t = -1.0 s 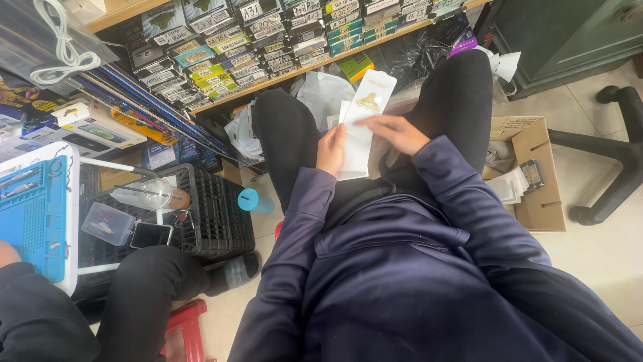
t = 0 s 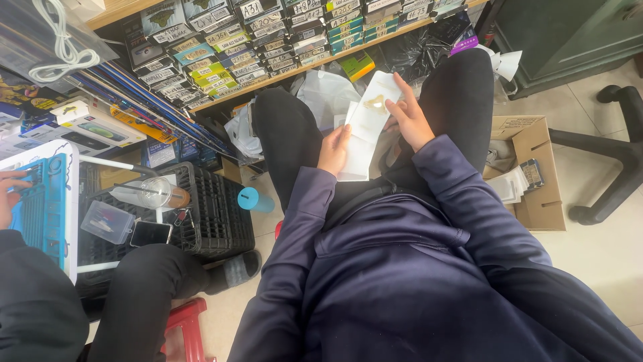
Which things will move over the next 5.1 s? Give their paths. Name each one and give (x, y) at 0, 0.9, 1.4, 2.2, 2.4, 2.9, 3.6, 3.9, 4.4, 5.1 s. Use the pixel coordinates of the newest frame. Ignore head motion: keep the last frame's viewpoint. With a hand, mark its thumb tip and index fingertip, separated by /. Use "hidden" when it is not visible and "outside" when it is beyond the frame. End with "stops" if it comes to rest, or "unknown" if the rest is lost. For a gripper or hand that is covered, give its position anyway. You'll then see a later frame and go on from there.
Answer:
screen protector with gold logo: (378, 102) (382, 107) (398, 92) (392, 95) (383, 104) (382, 101) hidden hidden hidden hidden
white paper sleeve: (360, 143) (364, 144) (360, 145) (368, 148) (367, 146) (369, 143) (371, 134) (371, 139) (369, 145) (373, 152)
translucent white flat packet: (340, 121) (341, 123) (339, 124) (346, 126) (346, 124) (347, 121) (228, 191) (205, 228) stops
left hand: (350, 125)/(357, 124) (360, 131)/(363, 127) (362, 132)/(362, 131) (364, 133)/(366, 133) (367, 132)/(367, 131) (362, 131)/(366, 135) (213, 182)/(201, 179) (187, 222)/(164, 227) (193, 217)/(153, 234) (191, 215)/(157, 230)
right hand: (387, 101)/(395, 77) (383, 104)/(388, 93) (399, 90)/(399, 83) (387, 95)/(387, 92) (381, 108)/(389, 85) (381, 116)/(402, 74) (380, 115)/(381, 102) (377, 122)/(380, 109) (374, 126)/(373, 114) (379, 133)/(379, 122)

